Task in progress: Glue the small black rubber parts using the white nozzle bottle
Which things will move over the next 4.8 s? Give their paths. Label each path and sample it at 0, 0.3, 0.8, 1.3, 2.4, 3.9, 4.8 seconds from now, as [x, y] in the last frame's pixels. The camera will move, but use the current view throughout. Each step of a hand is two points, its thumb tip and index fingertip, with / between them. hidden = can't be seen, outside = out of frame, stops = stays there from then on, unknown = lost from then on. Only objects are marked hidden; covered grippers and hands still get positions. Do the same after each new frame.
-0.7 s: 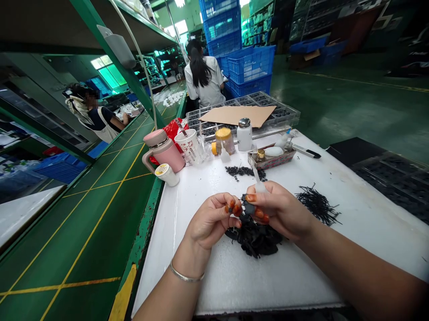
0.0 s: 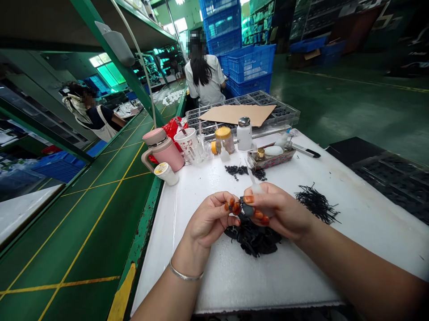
white nozzle glue bottle: [257, 188] [257, 195] [257, 197] [255, 192] [258, 196] [254, 188] [263, 215]
right hand: [244, 200]/[255, 211] [240, 210]/[253, 218] [240, 211]/[254, 218] [241, 205]/[253, 213] [238, 210]/[254, 217] [247, 200]/[249, 207] [251, 216]/[257, 223]

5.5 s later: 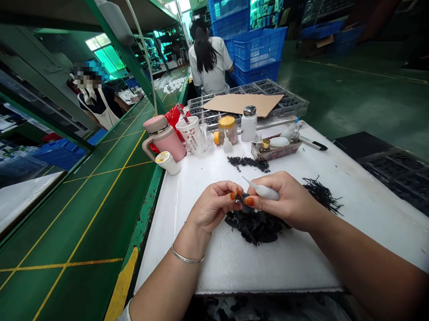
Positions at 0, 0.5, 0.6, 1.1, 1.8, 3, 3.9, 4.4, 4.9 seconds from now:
white nozzle glue bottle: [265, 192] [261, 189] [261, 188] [258, 189] [270, 179] [300, 195] [251, 189] [246, 202] [249, 190]
small black rubber part: [244, 202] [243, 201] [242, 201] [239, 199] [191, 222] hidden hidden hidden hidden
small black rubber part: hidden hidden hidden hidden [207, 220] [224, 186] [219, 188] [222, 188] [225, 188]
left hand: [241, 195]/[239, 194] [242, 197]/[238, 196] [241, 197]/[237, 195] [238, 195]/[234, 194] [207, 215]/[204, 210] [223, 192]/[226, 174] [222, 194]/[223, 179] [227, 197]/[227, 182] [230, 198]/[229, 182]
right hand: [244, 203]/[259, 210] [242, 202]/[257, 207] [241, 203]/[257, 207] [237, 201]/[252, 206] [253, 193]/[270, 195] [307, 200]/[297, 202] [222, 194]/[229, 196] [229, 194]/[228, 200] [228, 195]/[232, 196]

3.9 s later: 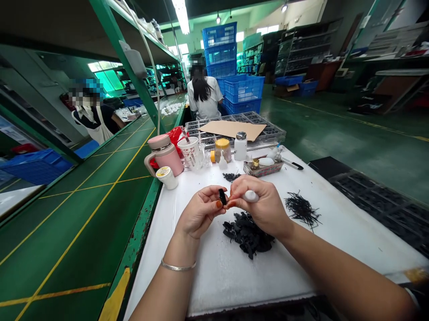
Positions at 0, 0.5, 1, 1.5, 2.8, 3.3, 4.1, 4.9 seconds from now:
white nozzle glue bottle: [250, 196] [246, 208] [247, 198] [243, 191] [242, 193] [273, 168] [277, 168] [257, 186]
small black rubber part: [223, 197] [225, 196] [228, 197] [228, 196] [234, 204] [257, 172] [257, 171] [242, 193]
left hand: [225, 202]/[224, 190] [229, 205]/[228, 193] [232, 206]/[230, 193] [232, 204]/[227, 194] [226, 203]/[233, 206] [199, 186]/[197, 187] [237, 183]/[239, 189] [232, 185]/[225, 185]
right hand: [227, 200]/[233, 202] [231, 202]/[231, 207] [229, 204]/[233, 204] [229, 205]/[233, 200] [230, 199]/[234, 206] [258, 169]/[260, 176] [259, 165]/[259, 176] [241, 190]/[246, 202]

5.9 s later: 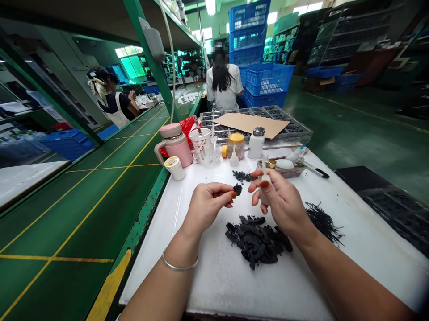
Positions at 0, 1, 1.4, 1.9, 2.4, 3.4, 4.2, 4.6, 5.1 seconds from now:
white nozzle glue bottle: [265, 181] [272, 189] [272, 189] [272, 190] [284, 172] [266, 193] [275, 196] stops
small black rubber part: [237, 189] [230, 186] [230, 185] [230, 185] [233, 186] [245, 196] [251, 199] stops
left hand: [239, 194]/[238, 193] [230, 189]/[230, 188] [231, 189]/[230, 188] [231, 189]/[230, 188] [235, 192]/[234, 192] [248, 201]/[247, 201] [240, 195]/[239, 190] stops
right hand: [257, 180]/[252, 175] [260, 192]/[264, 184] unknown

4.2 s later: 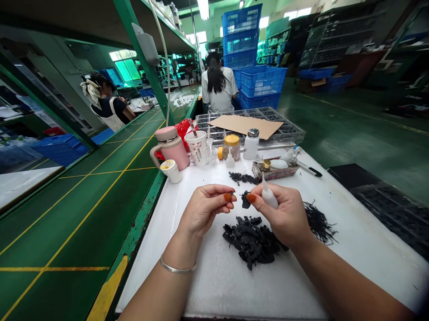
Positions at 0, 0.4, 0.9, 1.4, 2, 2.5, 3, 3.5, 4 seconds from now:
white nozzle glue bottle: [268, 196] [267, 198] [267, 198] [268, 199] [269, 199] [269, 198] [264, 206] stops
small black rubber part: [246, 200] [244, 202] [245, 201] [245, 202] [246, 201] [245, 202] [241, 206] stops
tiny black rubber piece: [234, 194] [238, 198] [234, 195] [237, 200] [233, 199] [232, 201] [231, 201] [233, 203] [233, 204]
left hand: [235, 196]/[234, 191] [236, 198]/[232, 194] [233, 197]/[231, 193] [234, 199]/[229, 196] [234, 200]/[230, 197] [235, 203]/[231, 198] [234, 202]/[229, 200] stops
right hand: [247, 195]/[252, 206] [246, 197]/[250, 208] [245, 196]/[251, 207] [246, 197]/[250, 208] [247, 196]/[251, 207] [246, 197]/[250, 208] [241, 204]/[246, 212] stops

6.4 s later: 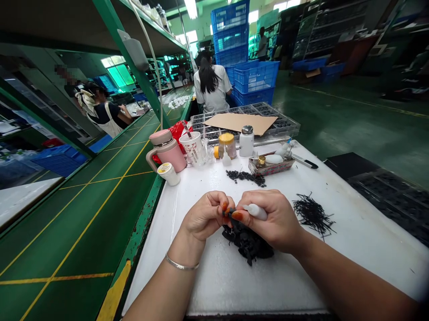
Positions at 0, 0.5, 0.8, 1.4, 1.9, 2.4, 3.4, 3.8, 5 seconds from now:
white nozzle glue bottle: [256, 211] [256, 211] [255, 216] [254, 229] [259, 186] [258, 189] [257, 219] [257, 220] hidden
small black rubber part: [233, 216] [232, 215] [232, 212] [232, 214] [243, 200] [239, 202] [236, 204] [236, 205] hidden
left hand: [224, 208]/[221, 210] [225, 208]/[223, 209] [226, 206]/[223, 209] [225, 208]/[222, 211] [225, 199]/[223, 203] [228, 198]/[227, 197] [231, 201]/[228, 204] [231, 201]/[228, 203] [228, 212]/[231, 208]
right hand: [233, 213]/[238, 221] [234, 213]/[238, 220] [238, 214]/[238, 221] [239, 218]/[239, 223] [242, 191]/[255, 204] [239, 196]/[249, 206] [249, 206]/[241, 209] [247, 206]/[239, 209] [234, 222]/[238, 201]

